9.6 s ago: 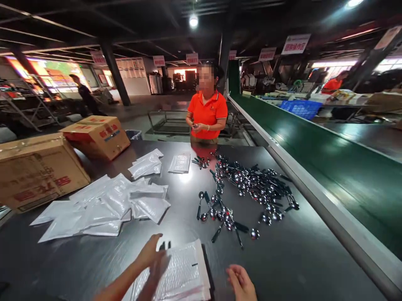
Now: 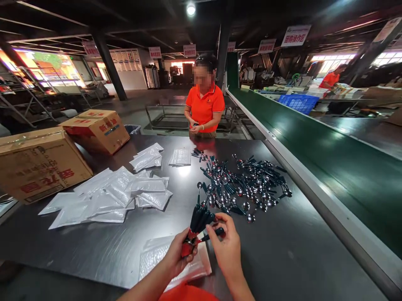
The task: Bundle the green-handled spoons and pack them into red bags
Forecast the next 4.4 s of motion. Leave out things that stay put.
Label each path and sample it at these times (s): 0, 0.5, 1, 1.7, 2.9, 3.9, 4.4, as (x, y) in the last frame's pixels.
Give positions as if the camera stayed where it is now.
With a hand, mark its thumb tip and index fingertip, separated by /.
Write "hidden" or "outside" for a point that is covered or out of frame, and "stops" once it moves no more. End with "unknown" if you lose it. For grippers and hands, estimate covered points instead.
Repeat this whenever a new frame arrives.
bundle of green-handled spoons: (196, 228) (195, 232) (197, 235) (197, 238) (202, 242) (213, 247) (225, 264)
left hand: (192, 226)/(194, 236) (192, 228)/(193, 237) (193, 230)/(195, 239) (192, 231)/(194, 244) (195, 236)/(194, 248) (192, 235)/(196, 242) (198, 251)/(198, 252)
right hand: (210, 224)/(215, 216) (216, 226)/(214, 227) (215, 227)/(208, 215) (210, 229)/(207, 219) (211, 231)/(209, 228) (228, 235)/(229, 238) (241, 254)/(242, 261)

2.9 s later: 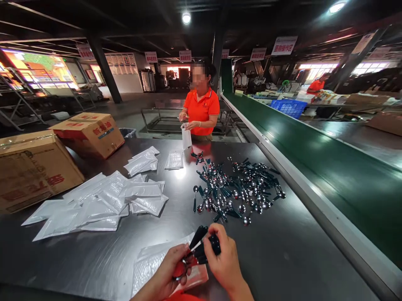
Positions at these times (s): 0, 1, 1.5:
bundle of green-handled spoons: (197, 247) (209, 252) (221, 269)
white bubble mailer bag: (165, 268) (165, 268) (171, 272)
left hand: (190, 242)/(189, 254) (187, 241)/(192, 248) (194, 257)/(194, 259)
right hand: (207, 236)/(205, 233) (223, 239)/(225, 243) (237, 258)/(238, 265)

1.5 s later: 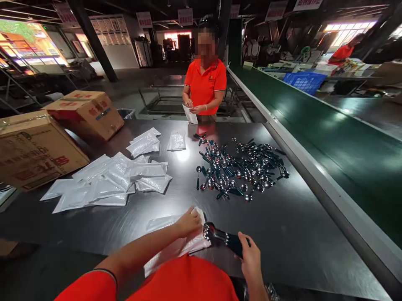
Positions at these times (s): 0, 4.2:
white bubble mailer bag: (178, 240) (215, 231)
right hand: (239, 230)/(239, 235) (242, 229)/(233, 221)

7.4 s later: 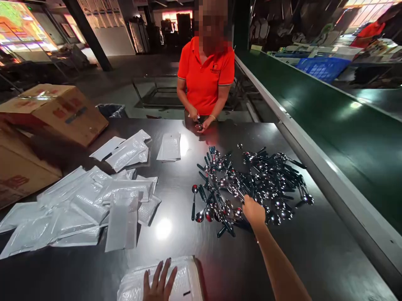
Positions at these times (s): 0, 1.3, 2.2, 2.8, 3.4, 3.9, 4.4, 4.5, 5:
bundle of green-handled spoons: (244, 196) (242, 275) outside outside outside outside outside outside outside
single green-handled spoon: hidden hidden (207, 287) (207, 267) (217, 288) (216, 269) (189, 269) (197, 291) hidden
right hand: (246, 204)/(244, 202) (240, 280)/(239, 266) outside outside outside outside outside/(248, 297) outside/(229, 293) outside

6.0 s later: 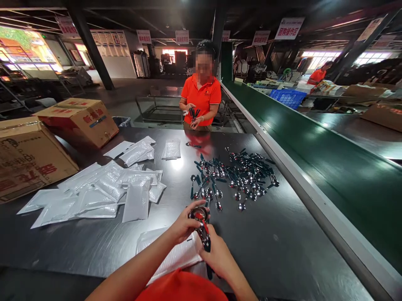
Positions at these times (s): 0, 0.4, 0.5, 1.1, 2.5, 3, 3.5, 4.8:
bundle of green-handled spoons: (203, 234) (203, 242) (204, 243) (205, 222) (174, 228) (175, 233) (171, 226) (198, 221)
single green-handled spoon: hidden hidden hidden hidden hidden (207, 218) (212, 207) hidden
left hand: (203, 226)/(205, 202) (207, 218)/(206, 203) (203, 210)/(202, 199) (189, 199)/(194, 200) (171, 228)/(173, 236) (172, 234)/(173, 242) (170, 228)/(171, 234) unknown
right hand: (205, 250)/(200, 229) (199, 253)/(194, 237) (199, 252)/(194, 234) (222, 214)/(221, 214) unknown

